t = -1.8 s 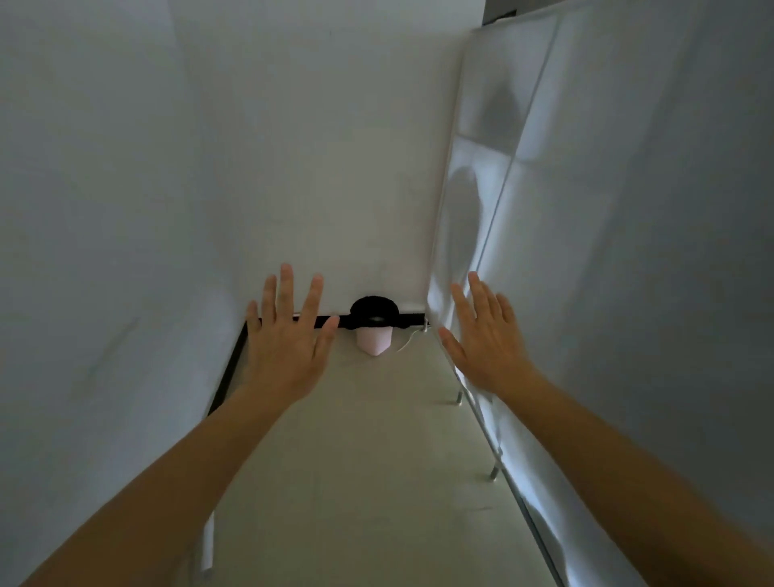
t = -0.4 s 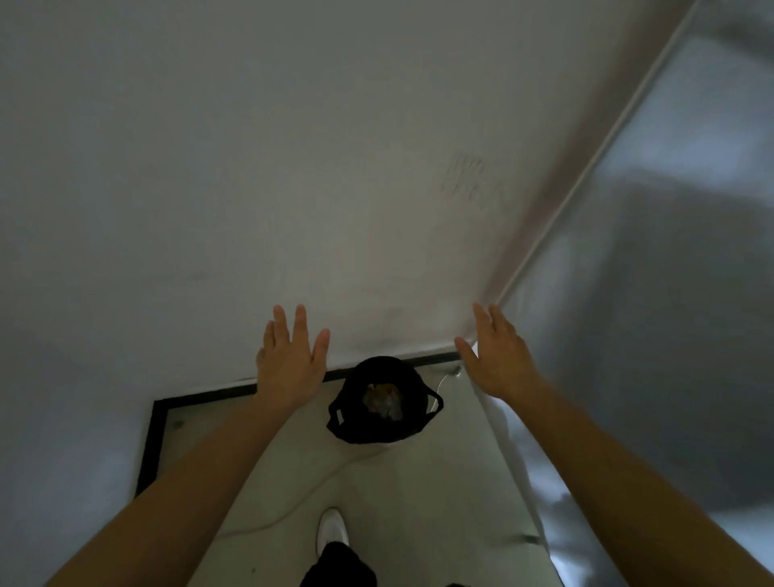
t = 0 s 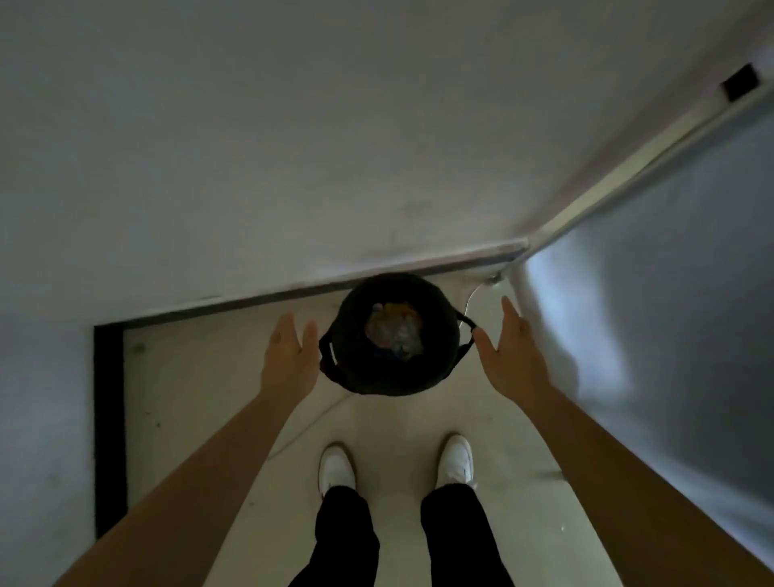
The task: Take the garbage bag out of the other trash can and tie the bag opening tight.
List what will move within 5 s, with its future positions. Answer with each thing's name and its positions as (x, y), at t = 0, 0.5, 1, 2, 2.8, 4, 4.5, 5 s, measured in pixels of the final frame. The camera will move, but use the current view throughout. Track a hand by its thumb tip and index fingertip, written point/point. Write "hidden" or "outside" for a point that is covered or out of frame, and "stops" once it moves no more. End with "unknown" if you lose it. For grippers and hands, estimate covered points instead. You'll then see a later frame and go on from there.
black garbage bag: (394, 335) (395, 331) (401, 334) (384, 350) (394, 372) (261, 530) (289, 513) (295, 476)
left hand: (310, 325)/(284, 314) (336, 349)/(339, 353) (359, 323)/(363, 337) (319, 319)/(325, 322) (309, 344)/(316, 347) (186, 533)/(161, 542) (253, 539)/(196, 533) (212, 444)/(232, 451)
right hand: (477, 327)/(506, 298) (461, 330)/(471, 341) (446, 314)/(438, 314) (433, 378)/(447, 388) (453, 319)/(440, 302) (310, 492)/(321, 466) (309, 525)/(349, 456) (300, 423)/(294, 421)

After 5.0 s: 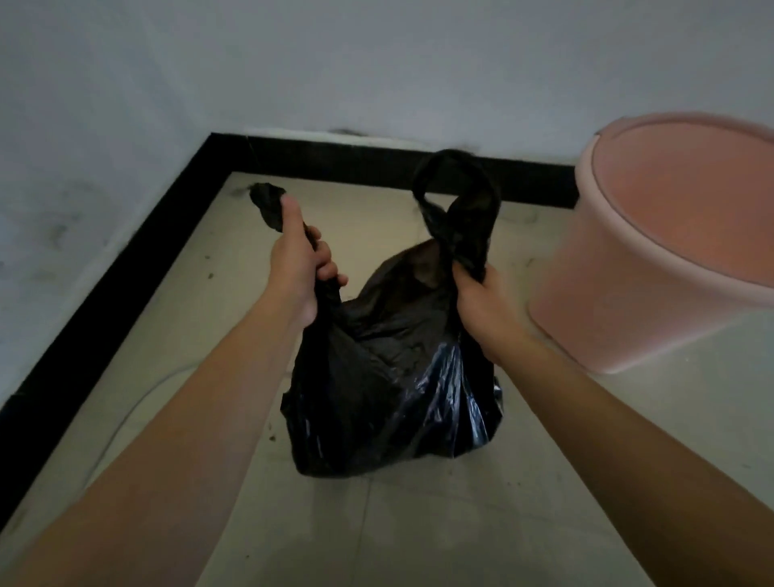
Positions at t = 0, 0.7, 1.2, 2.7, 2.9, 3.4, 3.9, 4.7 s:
black garbage bag: (393, 369) (392, 391) (400, 406) (400, 385) (402, 387) (413, 390) (421, 370) (422, 355)
left hand: (298, 202)/(320, 239) (346, 162)/(359, 207) (414, 289)/(409, 262) (380, 275)/(384, 270) (377, 266)/(385, 258) (416, 265)/(405, 261) (294, 242)/(325, 270) (375, 310)/(370, 298)
right hand: (450, 254)/(434, 260) (392, 297)/(415, 264) (429, 306)/(456, 332) (438, 306)/(419, 267) (436, 294)/(422, 292) (467, 226)/(445, 247) (561, 255)/(557, 254) (462, 317)/(460, 328)

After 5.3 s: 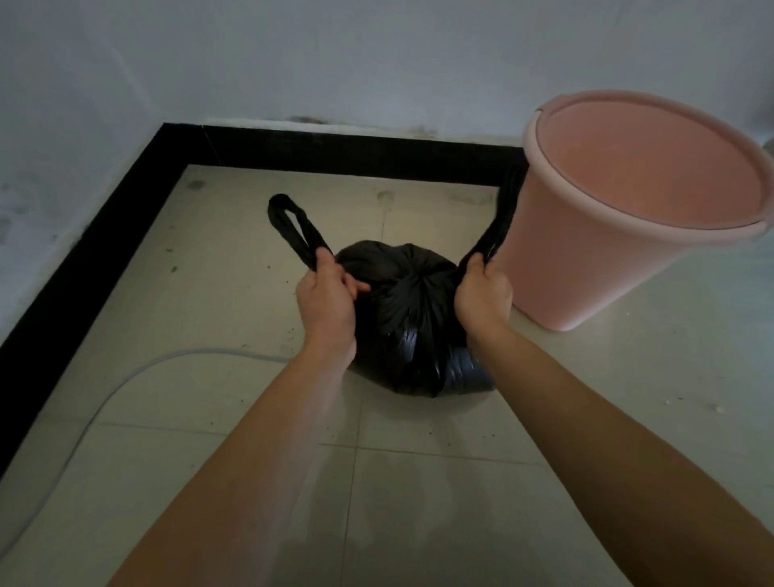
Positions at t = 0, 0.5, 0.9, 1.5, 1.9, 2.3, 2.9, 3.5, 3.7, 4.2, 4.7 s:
black garbage bag: (409, 318) (398, 341) (400, 344) (412, 327) (409, 350) (406, 348) (399, 345) (406, 347) (407, 348) (412, 340) (390, 318)
left hand: (323, 249)/(345, 272) (364, 296)/(360, 293) (370, 307)/(365, 304) (350, 216)/(373, 220) (403, 255)/(396, 257) (380, 250)/(367, 265) (338, 266)/(351, 266) (365, 284)/(375, 279) (398, 278)/(402, 280) (384, 252)/(395, 270) (339, 241)/(341, 262)
right hand: (483, 253)/(465, 264) (434, 307)/(437, 318) (430, 310)/(437, 315) (437, 240)/(432, 255) (408, 279)/(422, 282) (410, 294)/(405, 293) (412, 281)/(400, 289) (403, 279)/(394, 279) (403, 285)/(394, 281) (439, 202)/(426, 201) (479, 189)/(460, 194)

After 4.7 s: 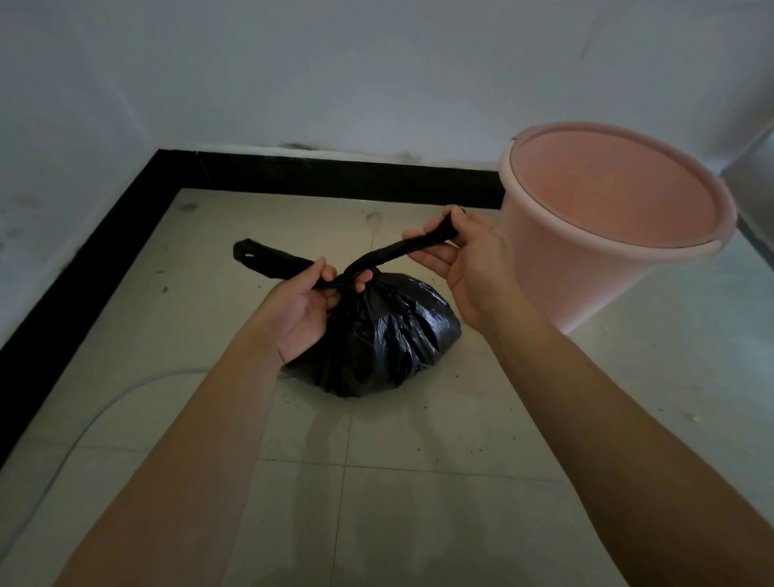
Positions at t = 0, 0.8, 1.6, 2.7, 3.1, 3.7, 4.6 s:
black garbage bag: (375, 334) (362, 318) (386, 369) (379, 373) (383, 375) (383, 370) (398, 361)
left hand: (326, 261)/(328, 281) (358, 278)/(319, 280) (356, 290)/(351, 282) (372, 302)/(362, 282) (370, 292)/(364, 280) (352, 283)/(356, 281) (357, 298)/(355, 302)
right hand: (456, 212)/(438, 217) (392, 289)/(387, 291) (396, 312)/(385, 304) (412, 287)/(409, 280) (398, 291)/(401, 304) (402, 292)/(402, 296) (443, 315)/(434, 295)

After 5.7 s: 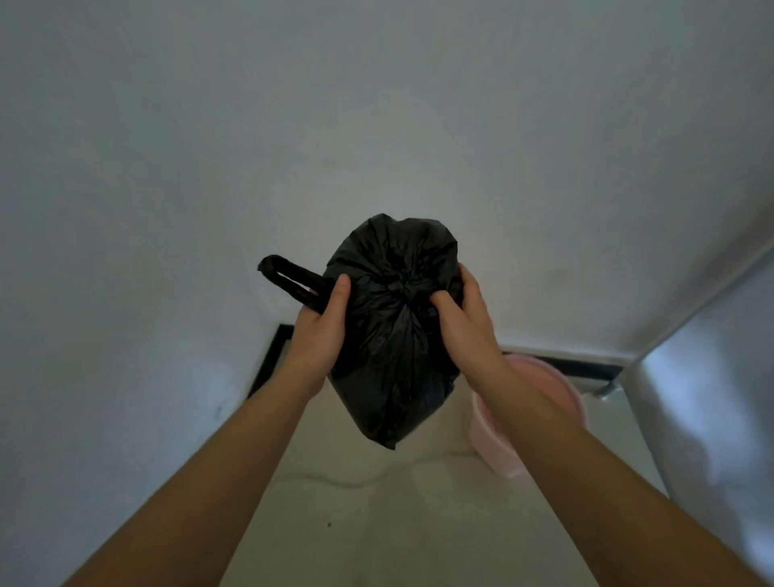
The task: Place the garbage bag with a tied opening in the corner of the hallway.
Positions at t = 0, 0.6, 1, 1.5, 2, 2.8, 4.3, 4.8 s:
black garbage bag: (392, 324) outside hidden hidden hidden hidden hidden hidden

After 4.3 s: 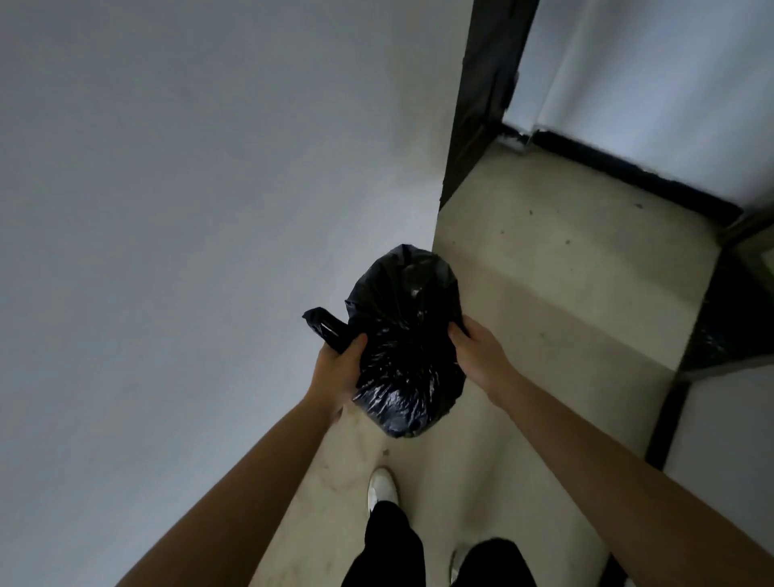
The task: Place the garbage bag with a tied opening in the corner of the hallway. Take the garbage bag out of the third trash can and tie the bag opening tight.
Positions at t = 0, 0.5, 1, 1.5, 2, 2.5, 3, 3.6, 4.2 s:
black garbage bag: (405, 341) (399, 377) (390, 381) (404, 355) hidden hidden hidden hidden hidden
left hand: (366, 335)/(373, 337) (377, 377)/(378, 374) (369, 375)/(363, 377) (301, 235)/(299, 224) unknown
right hand: (448, 321)/(438, 315) (421, 366)/(417, 368) (409, 358)/(411, 353) (377, 196)/(374, 173) unknown

